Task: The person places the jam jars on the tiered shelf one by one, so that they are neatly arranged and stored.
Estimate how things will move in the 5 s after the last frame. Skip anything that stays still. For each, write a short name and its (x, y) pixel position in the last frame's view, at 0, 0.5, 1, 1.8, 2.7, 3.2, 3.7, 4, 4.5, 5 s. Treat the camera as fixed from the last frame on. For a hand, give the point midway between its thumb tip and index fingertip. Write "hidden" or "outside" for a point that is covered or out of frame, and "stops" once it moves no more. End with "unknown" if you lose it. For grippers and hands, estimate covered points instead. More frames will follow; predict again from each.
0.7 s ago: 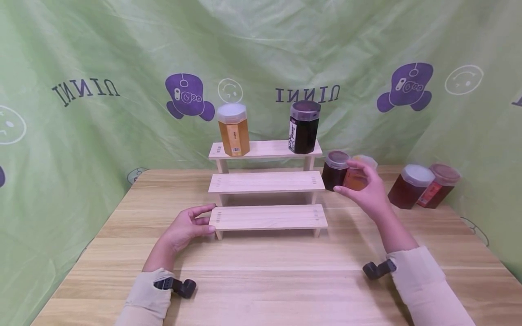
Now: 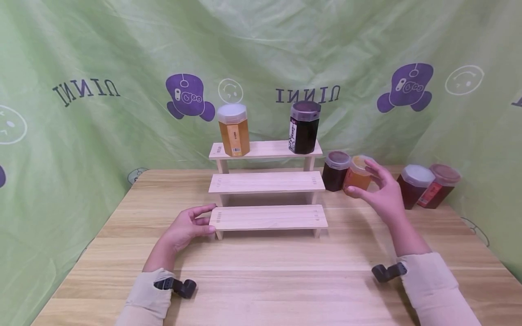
orange jam jar with red label: (359, 176) (359, 176) (359, 176) (359, 176) (359, 176) (359, 179) (360, 182) (359, 185) stops
right hand: (359, 174) (371, 170) (373, 168) (373, 168) (368, 170) (369, 172) (370, 176) (369, 178) stops

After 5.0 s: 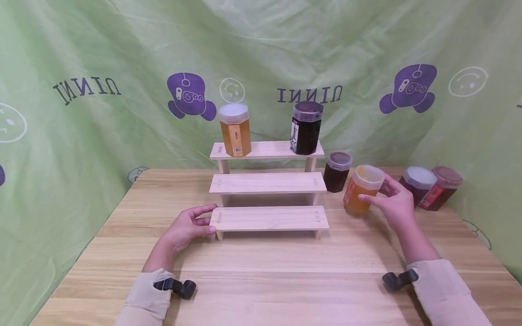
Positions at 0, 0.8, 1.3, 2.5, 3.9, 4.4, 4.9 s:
orange jam jar with red label: (363, 189) (363, 187) (361, 183) (344, 179) (300, 180) (282, 182) (265, 182)
right hand: (373, 182) (373, 178) (371, 175) (352, 170) (304, 172) (286, 175) (268, 174)

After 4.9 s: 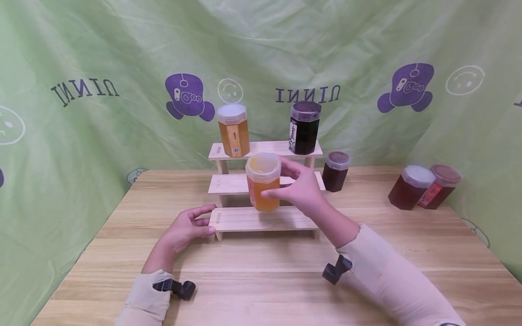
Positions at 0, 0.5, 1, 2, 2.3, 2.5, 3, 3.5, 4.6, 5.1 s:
orange jam jar with red label: (263, 182) (251, 179) (243, 175) (235, 166) stops
right hand: (267, 174) (253, 170) (245, 165) (236, 158) (237, 159) (241, 163) (250, 168) (262, 175) (292, 176) (306, 175)

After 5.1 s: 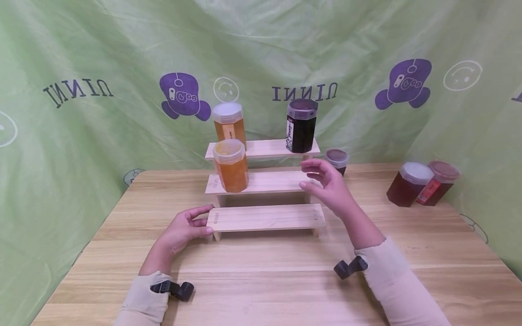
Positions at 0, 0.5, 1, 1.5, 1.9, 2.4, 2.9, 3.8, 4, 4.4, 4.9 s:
dark purple jam jar: (335, 167) (335, 167) (335, 167) (335, 167) (335, 167) (335, 167) (335, 167) (334, 170) (335, 172) (337, 176) (337, 179)
right hand: (303, 174) (317, 172) (328, 170) (338, 166) (342, 164) (345, 161) (342, 161) (339, 160) (340, 162) (342, 166) (343, 168)

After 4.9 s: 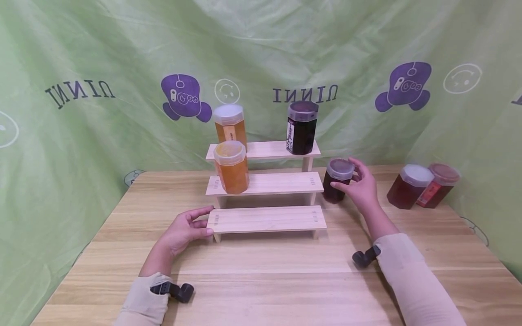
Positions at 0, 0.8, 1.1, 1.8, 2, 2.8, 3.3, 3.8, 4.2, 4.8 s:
dark purple jam jar: (338, 180) (338, 186) (339, 188) (343, 189) (345, 187) (345, 173) (336, 170) (323, 170) (317, 168) (310, 165)
right hand: (343, 170) (344, 177) (345, 178) (349, 178) (351, 175) (352, 161) (341, 156) (328, 157) (323, 156) (314, 154)

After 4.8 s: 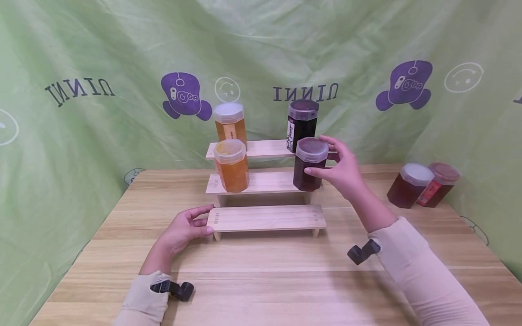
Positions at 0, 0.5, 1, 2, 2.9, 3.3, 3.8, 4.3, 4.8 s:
right hand: (314, 153) (312, 151) (313, 150) (324, 168) (345, 183) (354, 186) (374, 185) (392, 185) (413, 186)

